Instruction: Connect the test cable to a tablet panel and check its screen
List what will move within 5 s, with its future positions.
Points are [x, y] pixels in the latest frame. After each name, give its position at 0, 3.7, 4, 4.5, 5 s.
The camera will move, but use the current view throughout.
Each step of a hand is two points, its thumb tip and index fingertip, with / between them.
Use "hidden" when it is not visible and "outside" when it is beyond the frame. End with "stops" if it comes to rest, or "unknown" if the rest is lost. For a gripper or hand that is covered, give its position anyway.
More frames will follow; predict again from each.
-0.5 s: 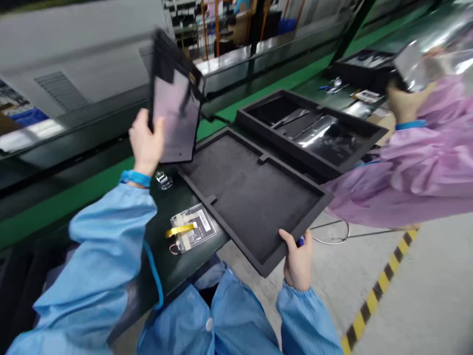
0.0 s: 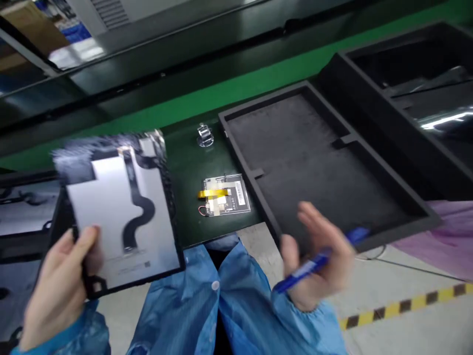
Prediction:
tablet panel with black flex cable: [120, 215] [185, 202] [185, 201] [184, 195] [183, 189]
blue pen: [319, 261] [215, 140] [218, 138] stops
left hand: [104, 226]/[100, 221] [176, 232]/[176, 210] [184, 208]/[190, 187] unknown
right hand: [281, 231]/[316, 212] [207, 143]/[197, 130] [207, 140]/[201, 125] [207, 140]/[201, 127] [207, 140]/[204, 133]

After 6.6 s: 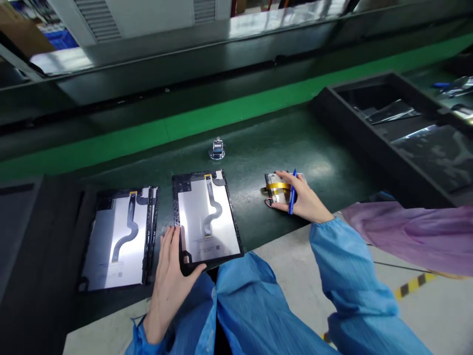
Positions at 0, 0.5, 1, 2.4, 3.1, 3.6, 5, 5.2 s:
tablet panel with black flex cable: [206, 219] [223, 208] [206, 224] [203, 212] [214, 218] [213, 214] [219, 209] [218, 210]
blue pen: [293, 191] [240, 168] [255, 189] [308, 190] [263, 208] [261, 209] [258, 219] [255, 220]
test board with yellow cable: [282, 189] [296, 190] [296, 190] [291, 191] [271, 205] stops
left hand: [200, 256]/[176, 225] [200, 239]/[194, 211] [183, 267]/[186, 256] [197, 215]/[187, 194] [207, 199]/[208, 193] [213, 187]/[211, 192] [217, 203]/[217, 217] [219, 207]/[217, 208]
right hand: [268, 203]/[274, 173] [231, 170]/[226, 161] [243, 189]/[238, 179] [285, 187]/[293, 185] [233, 210]/[239, 208] [236, 215]/[236, 205] [232, 210]/[234, 216] [231, 210]/[232, 218]

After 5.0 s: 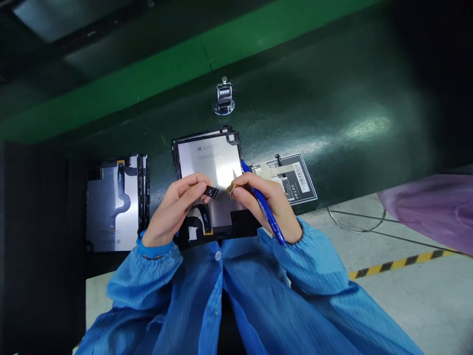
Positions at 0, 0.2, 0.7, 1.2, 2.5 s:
blue pen: [263, 202] [259, 203] [254, 206] [251, 207] [246, 209]
left hand: [210, 180]/[210, 196] [213, 184]/[211, 186] [212, 192]/[211, 194] [217, 195]/[217, 197] [212, 192]/[214, 189]
right hand: [230, 189]/[232, 195] [227, 190]/[229, 198] [222, 195]/[222, 201] [220, 197]/[220, 204] [223, 193]/[223, 195]

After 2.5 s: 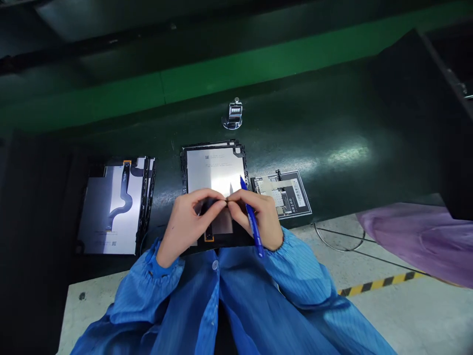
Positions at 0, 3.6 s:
tablet panel with black flex cable: [217, 197] [203, 223]
blue pen: [251, 217] [274, 244]
left hand: [219, 198]/[221, 196] [162, 222]/[188, 235]
right hand: [231, 200]/[230, 202] [245, 235]/[274, 187]

